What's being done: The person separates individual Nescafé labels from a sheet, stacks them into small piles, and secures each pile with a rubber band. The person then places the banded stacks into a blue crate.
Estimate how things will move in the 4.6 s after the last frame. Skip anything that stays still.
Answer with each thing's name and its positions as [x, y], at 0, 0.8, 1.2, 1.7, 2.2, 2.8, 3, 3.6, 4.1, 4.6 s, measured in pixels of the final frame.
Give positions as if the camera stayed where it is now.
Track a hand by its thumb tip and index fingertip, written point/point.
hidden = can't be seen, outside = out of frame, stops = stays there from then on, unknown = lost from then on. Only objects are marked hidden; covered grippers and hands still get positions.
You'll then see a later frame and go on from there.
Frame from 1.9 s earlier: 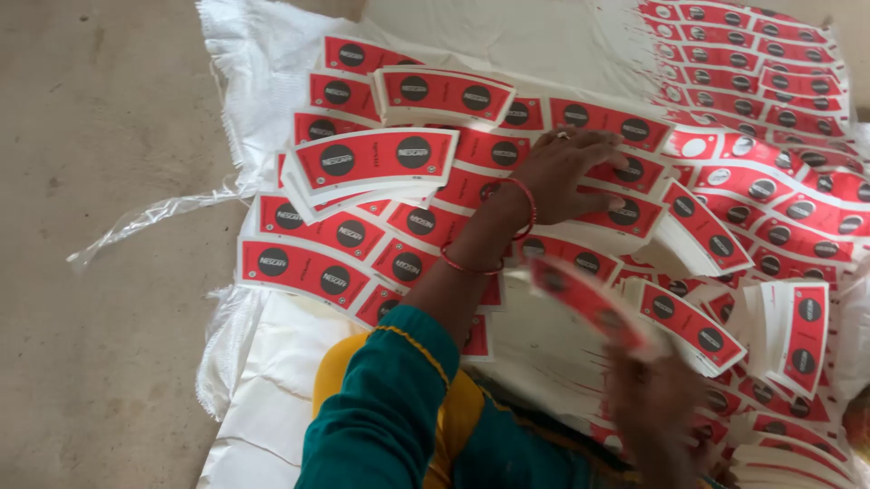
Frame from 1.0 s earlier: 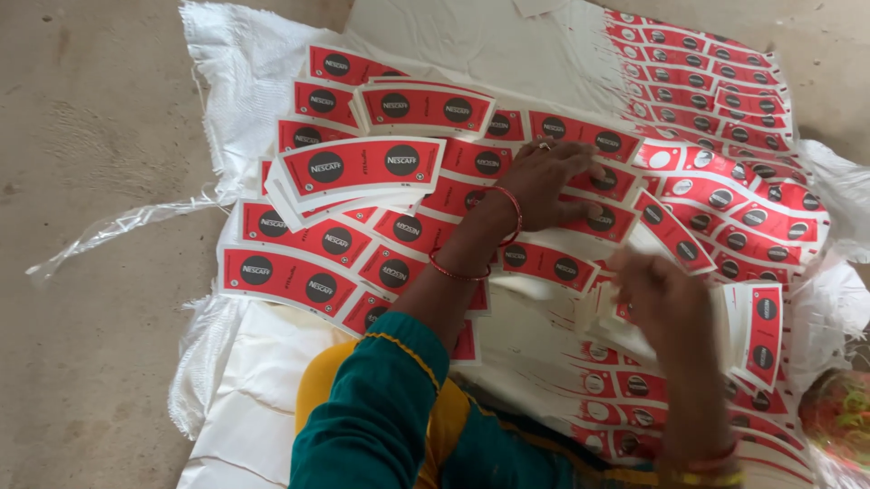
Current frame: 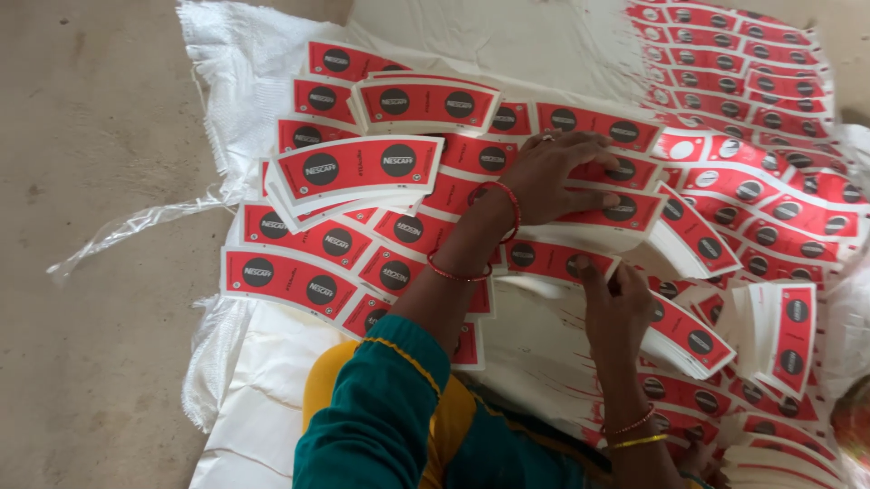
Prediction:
bundle of red Nescafé labels: [551, 261] [548, 260] [549, 295] [522, 56] [425, 90] stops
bundle of red Nescafé labels: hidden hidden hidden [544, 262] [544, 262] [544, 262] [542, 258] [537, 259] [638, 328] [442, 42]
left hand: [611, 207]/[610, 170] [608, 208]/[610, 171] [596, 212]/[601, 174] [599, 210]/[607, 162] [601, 206]/[607, 171] [602, 207]/[603, 171] [603, 206]/[603, 170] [602, 201]/[605, 163] [599, 202]/[606, 168] [592, 194]/[594, 164]
right hand: [578, 259]/[597, 292] [571, 257]/[587, 268] [562, 318]/[577, 319] [594, 82]/[568, 85] [638, 195]/[623, 234] [609, 272]/[601, 277] [575, 257]/[581, 281] [559, 256]/[584, 292] [666, 390]/[664, 354] [494, 47]/[489, 76]

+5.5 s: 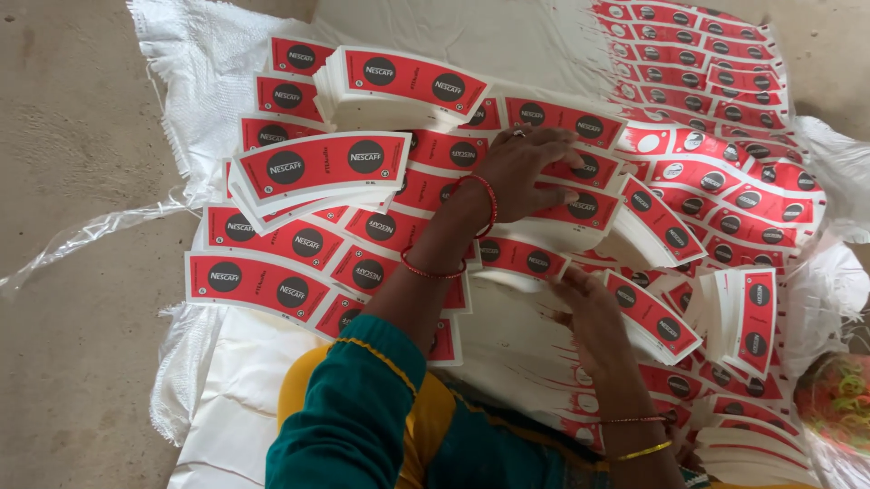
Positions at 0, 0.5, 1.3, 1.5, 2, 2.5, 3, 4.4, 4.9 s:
bundle of red Nescafé labels: [515, 257] [515, 257] [513, 256] [514, 258] [532, 304] [477, 26] [409, 77] stops
bundle of red Nescafé labels: hidden hidden hidden hidden [511, 258] [511, 258] [511, 258] [517, 280] [477, 46]
left hand: [570, 201]/[574, 166] [568, 200]/[571, 167] [571, 198]/[574, 165] [577, 197]/[580, 158] [565, 197]/[572, 162] [562, 201]/[568, 156] [561, 194]/[567, 162] [564, 193]/[573, 159] [556, 193]/[561, 151]
right hand: [558, 280]/[558, 270] [564, 282]/[564, 271] [542, 252]/[554, 283] [543, 258]/[567, 287] [556, 321]/[568, 320] [558, 47]/[533, 49] [573, 251]/[565, 259] [528, 310]/[547, 320] [536, 115]/[539, 132]

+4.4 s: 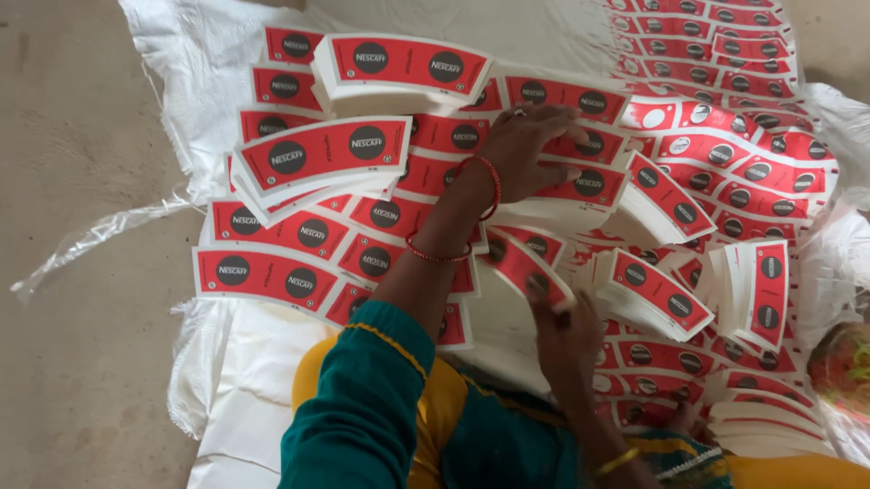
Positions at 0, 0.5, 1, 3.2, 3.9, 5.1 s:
bundle of red Nescafé labels: [523, 269] [469, 31] [411, 107] hidden [391, 112] [372, 28]
bundle of red Nescafé labels: [530, 243] [530, 243] [530, 243] [357, 130] [275, 151] [275, 151]
left hand: [567, 179]/[576, 143] [559, 179]/[563, 135] [560, 177]/[566, 141] [557, 164]/[555, 122] [554, 154]/[537, 96] [562, 185]/[565, 139]
right hand: [536, 298]/[555, 308] [533, 99]/[537, 117] [570, 201]/[567, 227] [477, 167]/[467, 176] [414, 171]/[379, 62] unknown

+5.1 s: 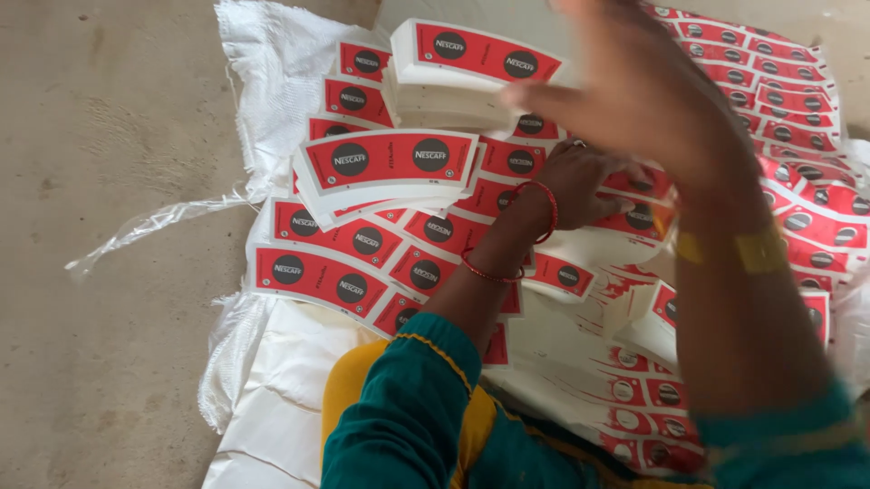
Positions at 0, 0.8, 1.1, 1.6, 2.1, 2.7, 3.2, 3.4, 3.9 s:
bundle of red Nescafé labels: [552, 272] [552, 272] [555, 258] [549, 258] [550, 259] [551, 303] [506, 139] [384, 132] [374, 139]
left hand: [627, 208]/[633, 164] [623, 197]/[632, 163] [626, 194]/[636, 161] [629, 193]/[637, 158] [626, 196]/[636, 161] [616, 205]/[626, 170] [604, 193]/[608, 160] [604, 201]/[609, 169] [606, 202]/[614, 171]

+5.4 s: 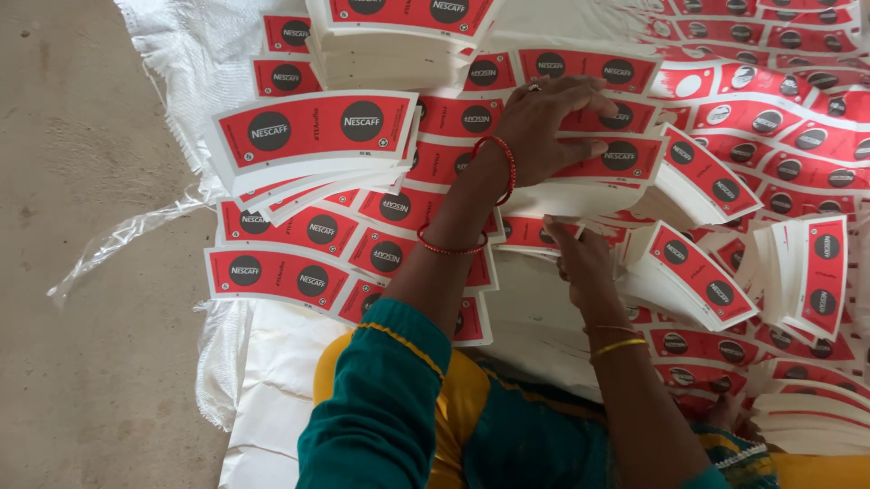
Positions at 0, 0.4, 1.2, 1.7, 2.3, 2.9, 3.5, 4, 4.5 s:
bundle of red Nescafé labels: [527, 232] [528, 235] [525, 232] [521, 232] [532, 253] [561, 325] stops
right hand: [549, 223]/[549, 239] [549, 227]/[551, 241] [545, 227]/[548, 244] [539, 227]/[549, 249] [549, 260]/[550, 266] [563, 287]/[571, 274] [561, 264]/[559, 259] [554, 242]/[565, 268] [531, 261]/[548, 274]

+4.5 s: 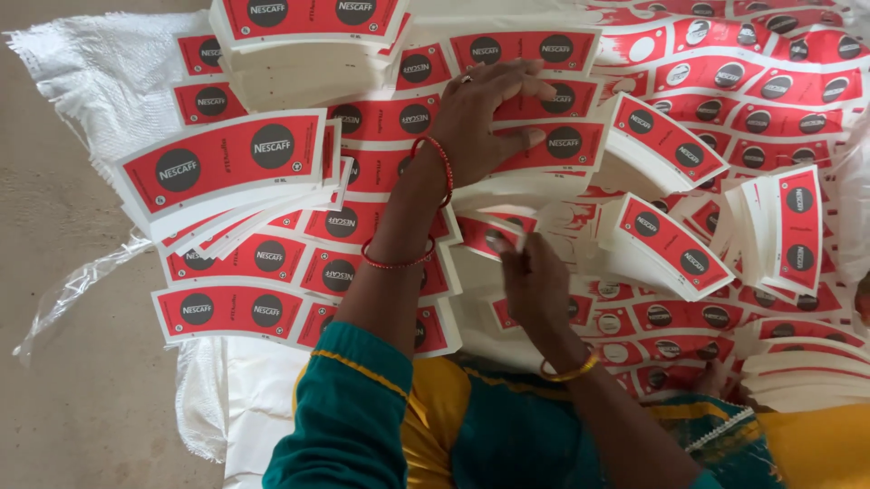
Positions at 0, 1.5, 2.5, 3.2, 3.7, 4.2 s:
bundle of red Nescafé labels: [487, 238] [541, 312] hidden hidden hidden hidden
bundle of red Nescafé labels: hidden [489, 226] [558, 311] [550, 317] stops
bundle of red Nescafé labels: hidden hidden [489, 226] [489, 226] [489, 230] [490, 248]
right hand: [497, 246]/[517, 255] [523, 223]/[534, 240] [595, 317]/[614, 328] [526, 246]/[519, 237] [521, 224]/[534, 249] [519, 268]/[539, 281]

